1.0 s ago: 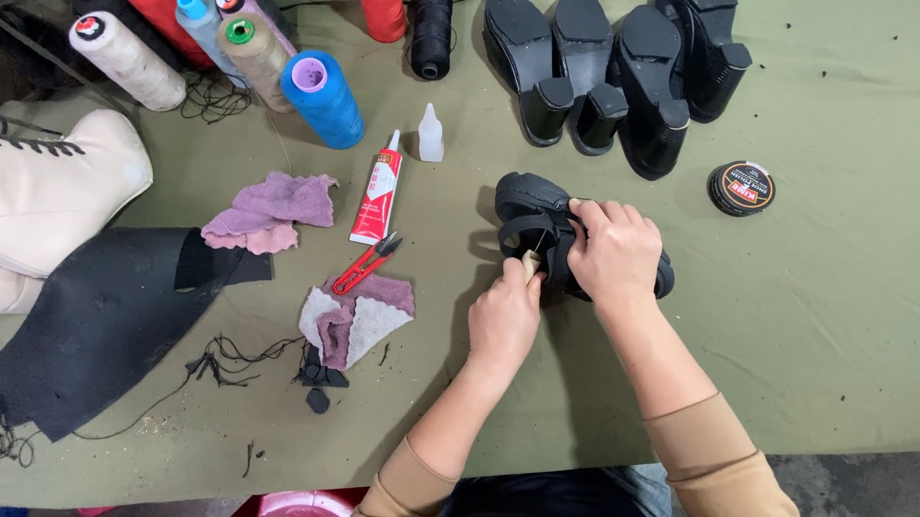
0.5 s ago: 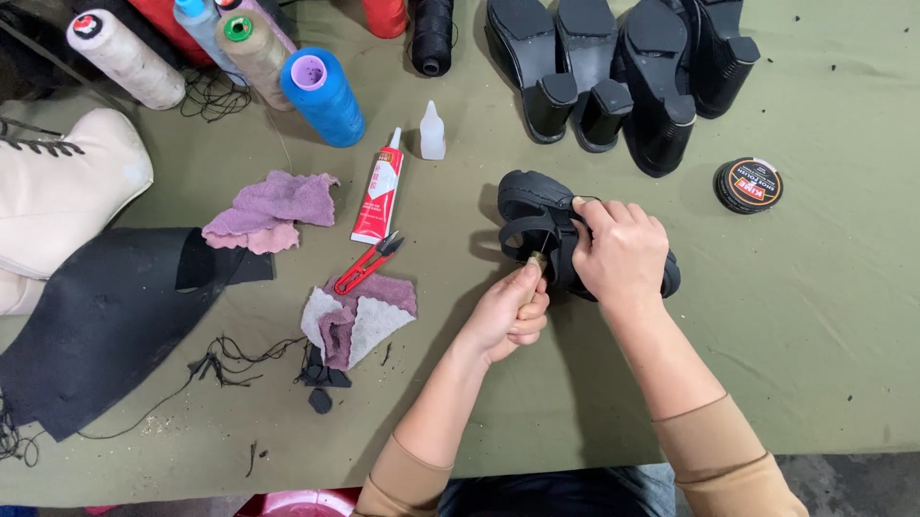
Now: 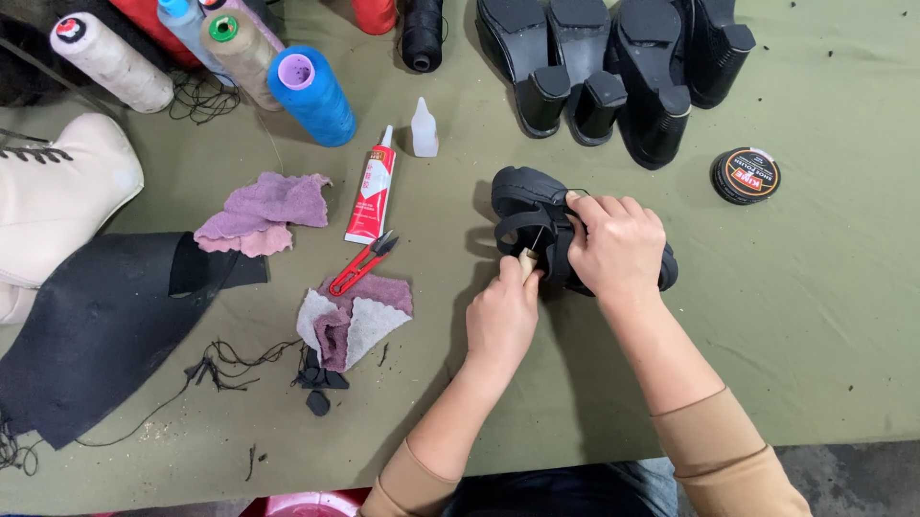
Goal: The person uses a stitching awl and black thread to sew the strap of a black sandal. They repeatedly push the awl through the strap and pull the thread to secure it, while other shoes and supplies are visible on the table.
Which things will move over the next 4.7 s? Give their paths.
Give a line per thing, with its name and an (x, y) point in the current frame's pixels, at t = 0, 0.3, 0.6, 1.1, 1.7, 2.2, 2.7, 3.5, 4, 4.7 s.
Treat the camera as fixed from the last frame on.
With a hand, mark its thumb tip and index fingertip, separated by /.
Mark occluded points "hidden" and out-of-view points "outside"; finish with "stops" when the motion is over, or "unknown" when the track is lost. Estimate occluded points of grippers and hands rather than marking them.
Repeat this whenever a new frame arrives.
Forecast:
left hand: (540, 275)/(517, 283) (531, 261)/(537, 283) (539, 268)/(528, 286) (530, 262)/(533, 283) (530, 265)/(532, 283) (524, 263)/(536, 287) (531, 266)/(538, 284) (534, 274)/(528, 291) (531, 275)/(547, 284) (527, 266)/(532, 284)
right hand: (578, 216)/(576, 208) (580, 214)/(578, 208) (581, 214)/(579, 208) (578, 215)/(575, 206) (577, 213)/(572, 202) (575, 213)/(570, 203) (575, 216)/(572, 200) (574, 226)/(600, 192) (587, 224)/(608, 207) (589, 223)/(604, 210)

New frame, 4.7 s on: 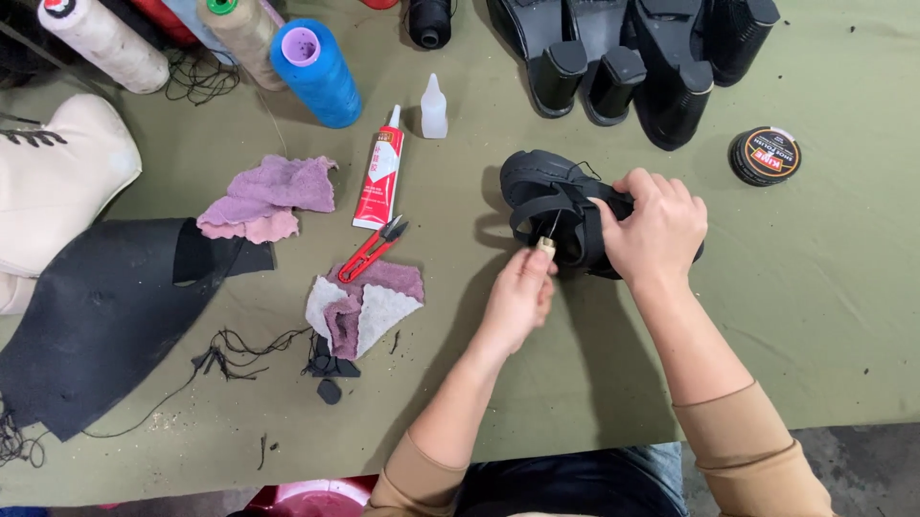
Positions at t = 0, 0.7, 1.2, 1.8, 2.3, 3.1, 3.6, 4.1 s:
black strap sandal: (589, 217) (590, 217) (591, 203) (595, 234) (608, 236) (606, 236) (605, 237) (700, 199)
wooden-handled stitching awl: (545, 250) (544, 253) (545, 258) (544, 260) (553, 253) (544, 265) (537, 265) (419, 255)
left hand: (541, 249)/(546, 268) (531, 246)/(554, 270) (547, 266)/(542, 281) (548, 266)/(540, 279) (561, 261)/(539, 272) (552, 270)/(531, 284) (528, 268)/(534, 286) (438, 259)/(435, 280)
right hand: (605, 204)/(621, 190) (603, 203)/(620, 191) (611, 186)/(633, 182) (605, 211)/(623, 219) (624, 224)/(634, 229) (629, 231)/(631, 229) (626, 231)/(631, 229) (673, 220)/(643, 212)

